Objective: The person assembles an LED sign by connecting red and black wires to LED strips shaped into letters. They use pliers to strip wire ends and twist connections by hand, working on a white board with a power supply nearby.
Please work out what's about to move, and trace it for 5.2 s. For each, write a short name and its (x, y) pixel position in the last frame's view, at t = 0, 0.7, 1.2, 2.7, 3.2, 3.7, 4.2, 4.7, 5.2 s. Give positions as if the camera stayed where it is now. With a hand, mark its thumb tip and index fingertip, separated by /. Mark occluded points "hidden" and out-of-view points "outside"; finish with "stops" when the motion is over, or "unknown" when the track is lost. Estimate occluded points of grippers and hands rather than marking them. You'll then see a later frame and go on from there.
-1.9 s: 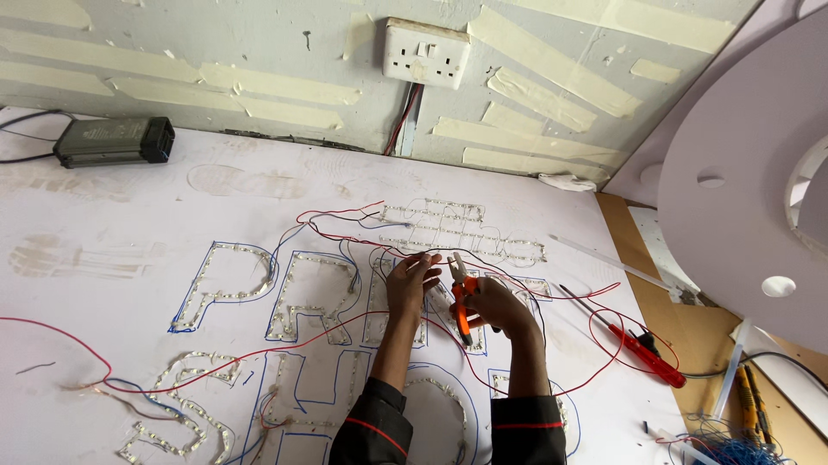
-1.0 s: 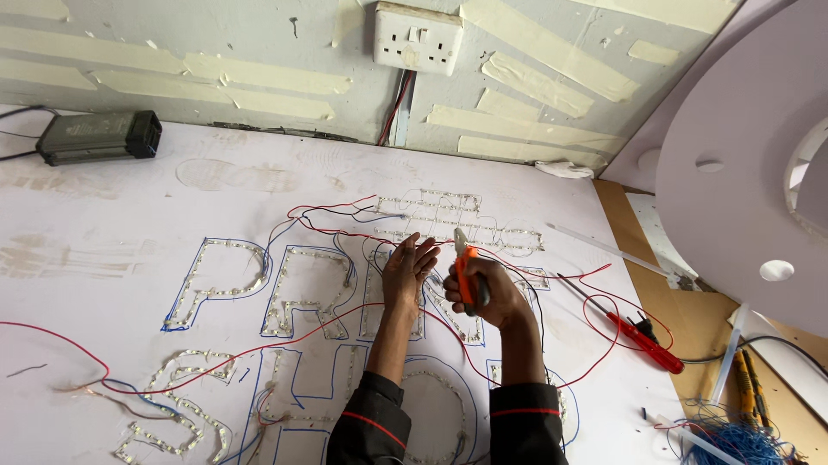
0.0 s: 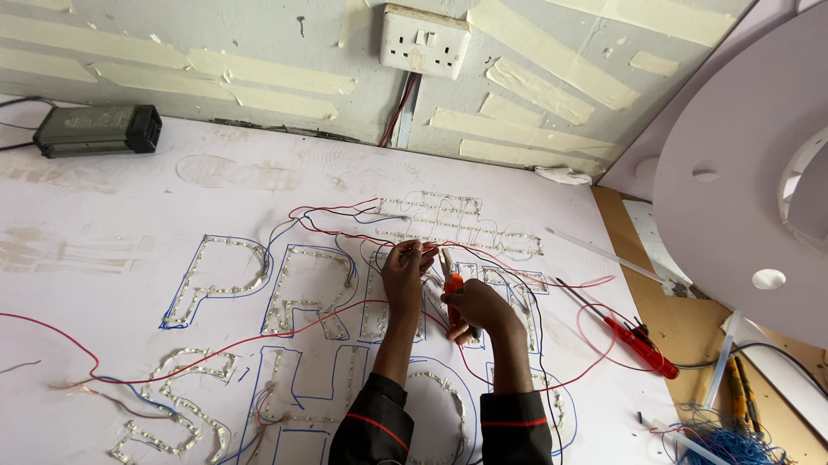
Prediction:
orange-handled pliers: (454, 287) (448, 271) (453, 267) (453, 259) (464, 272) (456, 274) (447, 266) (447, 261) (456, 250)
left hand: (421, 244)/(419, 241) (416, 246)/(420, 244) (410, 243)/(422, 240) (415, 247)/(413, 229) (413, 245)/(420, 245) (413, 254)/(418, 237) (410, 243)/(405, 247) (391, 246)/(402, 227) (399, 235)/(408, 218)
right hand: (443, 300)/(450, 325) (441, 278)/(452, 294) (445, 285)/(454, 300) (461, 263)/(462, 268) (458, 288)/(469, 288) (449, 275)/(462, 289) (433, 273)/(451, 277) (449, 268)/(459, 269) (447, 264)/(468, 260)

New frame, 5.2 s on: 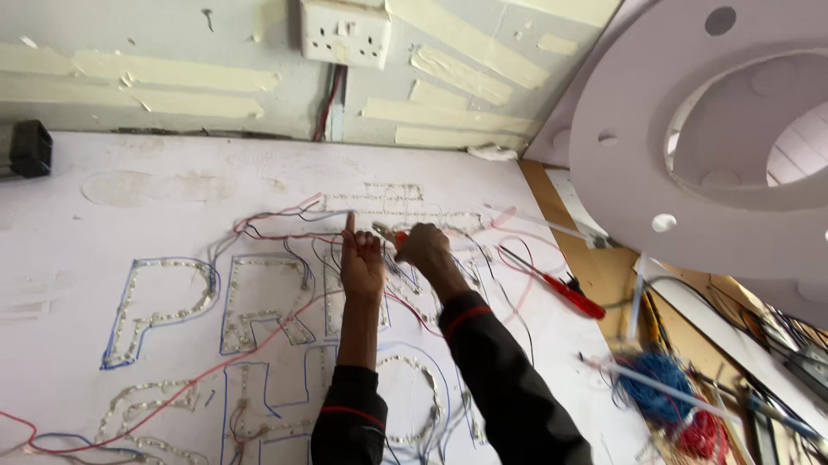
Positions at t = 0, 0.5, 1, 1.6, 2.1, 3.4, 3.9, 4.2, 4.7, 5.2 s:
orange-handled pliers: (401, 240) (407, 254) (428, 304) (400, 322) stops
long red wire: (370, 236) (360, 243) (362, 242) (373, 255) (376, 243) (388, 236) (393, 228) (395, 230) stops
left hand: (343, 233)/(350, 215) (350, 230)/(362, 229) (360, 243)/(353, 232) (362, 253)/(362, 259) (378, 247)/(379, 254) (375, 229)/(389, 235) (392, 228)/(395, 230) (397, 228)/(398, 230) (401, 237)/(396, 236) (406, 237)/(403, 234)
right hand: (395, 254)/(414, 247) (398, 248)/(402, 258) (423, 303)/(426, 306) (376, 273)/(378, 254) (399, 239)/(398, 238) (400, 235)/(401, 232) (402, 229)/(399, 227) (400, 230)/(401, 230) (397, 231)/(402, 233) (405, 227)/(406, 231)

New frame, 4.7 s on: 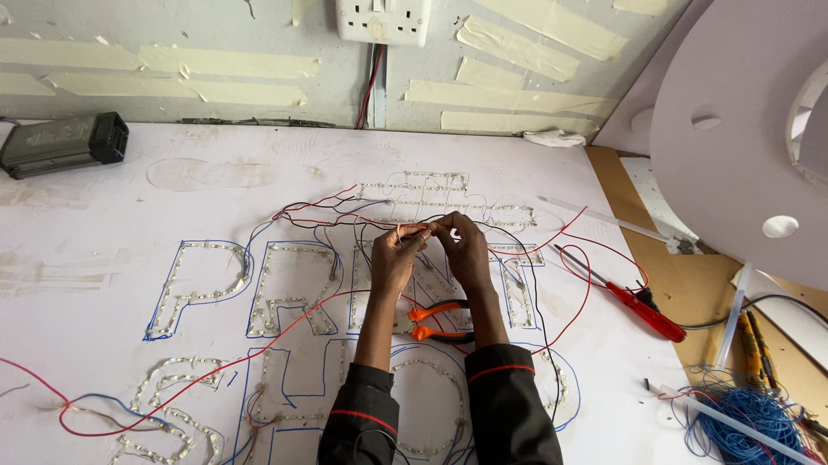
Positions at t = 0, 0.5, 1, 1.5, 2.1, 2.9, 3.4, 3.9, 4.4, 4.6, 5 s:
left hand: (433, 232)/(428, 230) (437, 232)/(434, 228) (425, 226)/(424, 229) (424, 230)/(426, 227) (422, 230)/(425, 224) (414, 238)/(412, 234) (388, 251)/(388, 250) (414, 244)/(414, 239) (425, 240)/(429, 236) (425, 241)/(428, 238) (430, 245)/(428, 246)
right hand: (428, 226)/(434, 228) (437, 221)/(438, 225) (433, 236)/(432, 225) (426, 235)/(426, 227) (426, 234)/(428, 231) (420, 235)/(421, 233) (415, 245)/(420, 242) (415, 238)/(415, 236) (430, 225)/(432, 227) (430, 226)/(435, 226) (433, 226)/(444, 226)

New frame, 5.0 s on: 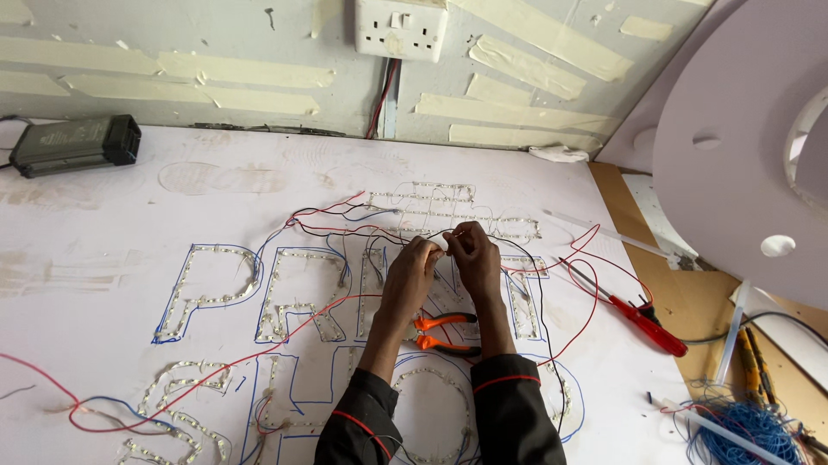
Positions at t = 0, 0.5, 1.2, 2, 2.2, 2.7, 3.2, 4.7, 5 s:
left hand: (442, 254)/(439, 255) (425, 248)/(432, 256) (420, 243)/(428, 248) (437, 251)/(442, 248) (436, 253)/(444, 247) (426, 247)/(432, 250) stops
right hand: (445, 236)/(455, 236) (430, 261)/(430, 252) (429, 256)/(432, 254) (443, 239)/(443, 243) (443, 240)/(442, 242) (440, 249)/(437, 246) (431, 251)/(434, 253) (430, 256)/(440, 249) (436, 254)/(438, 252)

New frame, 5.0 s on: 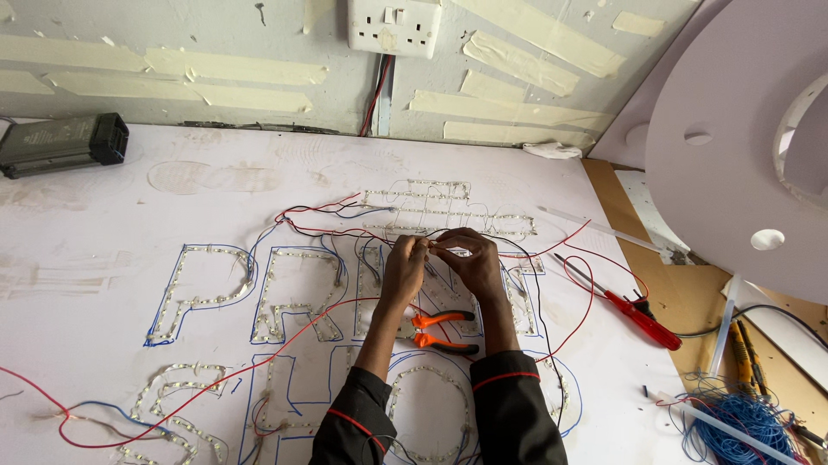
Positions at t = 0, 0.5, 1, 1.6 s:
left hand: (423, 242)/(428, 248) (437, 249)/(440, 244) (441, 252)/(447, 248) (426, 255)/(432, 256)
right hand: (433, 250)/(435, 248) (436, 234)/(439, 238) (440, 236)/(442, 242) (429, 253)/(442, 251)

